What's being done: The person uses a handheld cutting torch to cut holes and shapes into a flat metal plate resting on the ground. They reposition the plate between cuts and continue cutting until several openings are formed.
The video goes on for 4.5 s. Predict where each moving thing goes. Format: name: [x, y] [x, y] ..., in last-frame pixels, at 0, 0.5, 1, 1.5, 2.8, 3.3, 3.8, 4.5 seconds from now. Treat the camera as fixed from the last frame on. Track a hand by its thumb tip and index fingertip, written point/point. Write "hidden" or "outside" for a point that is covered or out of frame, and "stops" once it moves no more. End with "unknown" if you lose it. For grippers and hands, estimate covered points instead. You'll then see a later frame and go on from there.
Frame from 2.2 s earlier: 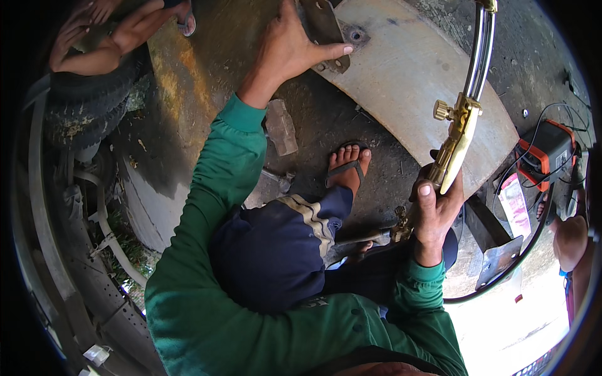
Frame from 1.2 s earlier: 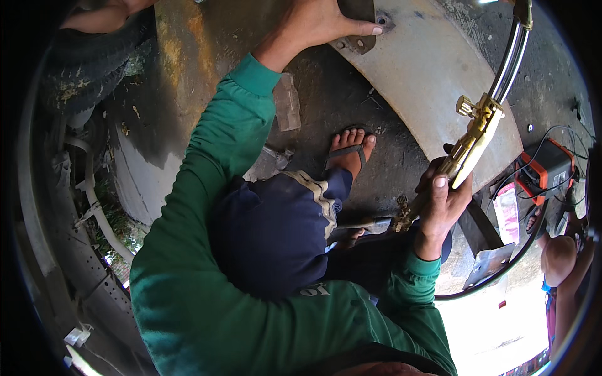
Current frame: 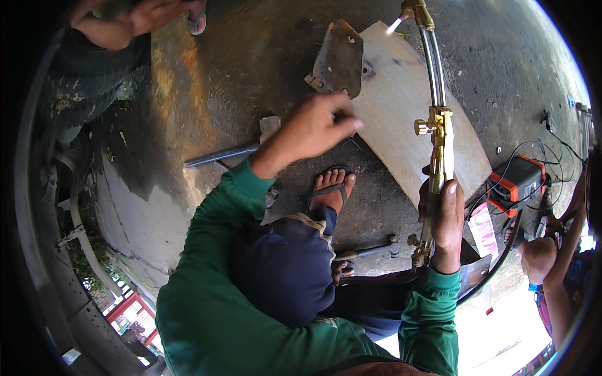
brass cutting torch: [439, 127] [413, 149] [417, 141] [416, 141] [419, 138] [419, 137] [419, 138] [416, 143]
left hand: [359, 126]/[351, 117] [406, 171]/[411, 152] [412, 157]/[414, 150] [411, 159]/[416, 151] [415, 158]/[426, 141] [413, 157]/[426, 142] [413, 158]/[424, 144] [413, 162]/[418, 153]
right hand: [458, 181]/[426, 170] [436, 182]/[408, 187] [442, 167]/[414, 183] [440, 170]/[417, 187] [445, 167]/[423, 188] [446, 166]/[422, 188] [443, 169]/[422, 187] [439, 171]/[418, 190]

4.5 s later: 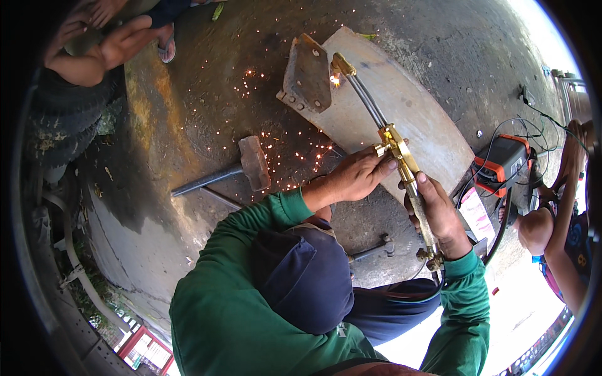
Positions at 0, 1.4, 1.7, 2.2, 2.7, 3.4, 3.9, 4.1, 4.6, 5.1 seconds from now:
brass cutting torch: [395, 144] [394, 148] [392, 147] [471, 180] [466, 197] [439, 222] [425, 222] [440, 235] [390, 182] [365, 166]
sledgehammer with metal handle: [233, 170] [233, 170] [233, 170] [233, 170] [233, 170] [231, 174] [265, 208] [261, 201] stops
left hand: [394, 164]/[398, 153] [392, 168]/[398, 151] [390, 169]/[392, 153] [316, 198]/[303, 191] [278, 256]/[265, 242] [235, 168]/[236, 167] [280, 211]/[277, 205] [342, 279]/[334, 254] [395, 232]/[350, 175] [375, 205]/[349, 151]
right hand: [421, 169]/[403, 190] [418, 173]/[401, 194] [423, 172]/[399, 190] [425, 252]/[440, 227] [428, 252]/[432, 238] [394, 273]/[409, 258] [385, 277]/[397, 265] [416, 289]/[413, 257] [399, 218]/[374, 215] [381, 198]/[359, 206]

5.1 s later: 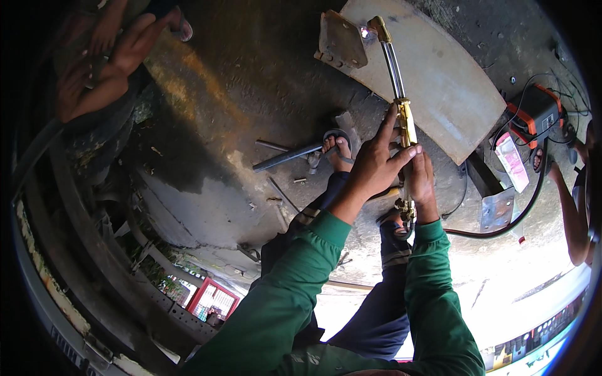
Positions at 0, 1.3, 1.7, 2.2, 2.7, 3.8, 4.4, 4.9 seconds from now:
left hand: [414, 152]/[389, 105] [410, 155]/[398, 115] stops

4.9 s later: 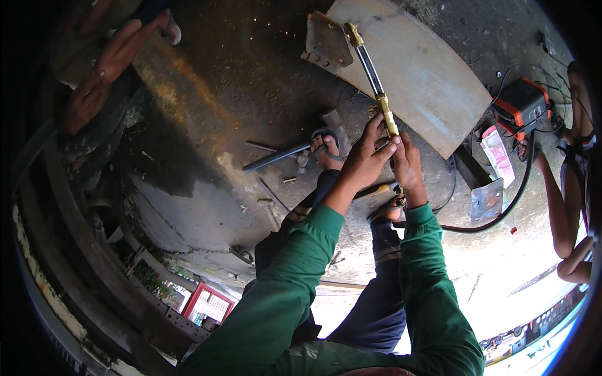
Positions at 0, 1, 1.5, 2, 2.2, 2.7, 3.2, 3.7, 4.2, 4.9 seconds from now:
right hand: [394, 136]/[391, 142] [393, 137]/[398, 142] [394, 138]/[398, 142] [394, 137]/[400, 143] [394, 137]/[400, 143] [394, 138]/[400, 144] [407, 132]/[396, 139] stops

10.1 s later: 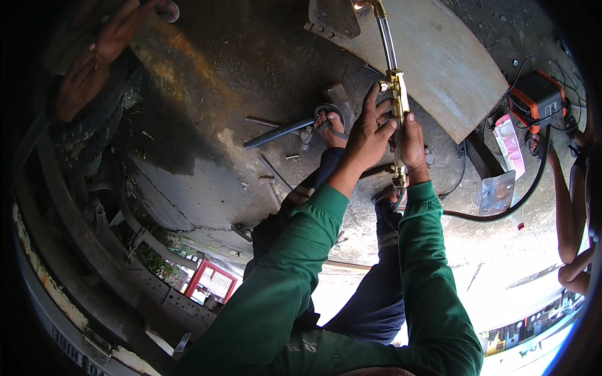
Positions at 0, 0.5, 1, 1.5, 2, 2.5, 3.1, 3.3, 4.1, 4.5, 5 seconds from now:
brass cutting torch: [397, 88] [396, 88] [395, 90] [404, 92] [410, 93] [399, 85] stops
pink lighter: hidden hidden hidden [351, 139] [363, 126] [359, 117] [364, 115] stops
left hand: [392, 124]/[375, 84] [393, 124]/[375, 85] [393, 124]/[372, 86] [384, 112]/[383, 87] [382, 92]/[399, 93] [380, 90]/[393, 87] [383, 85]/[393, 86] [383, 82]/[394, 86] [381, 77]/[396, 93] stops
right hand: [411, 112]/[390, 123] [409, 113]/[390, 122] [408, 114]/[395, 116] [415, 116]/[397, 111] [424, 120]/[404, 115] [412, 110]/[392, 113] [411, 109]/[391, 113] [411, 109]/[391, 108] stops

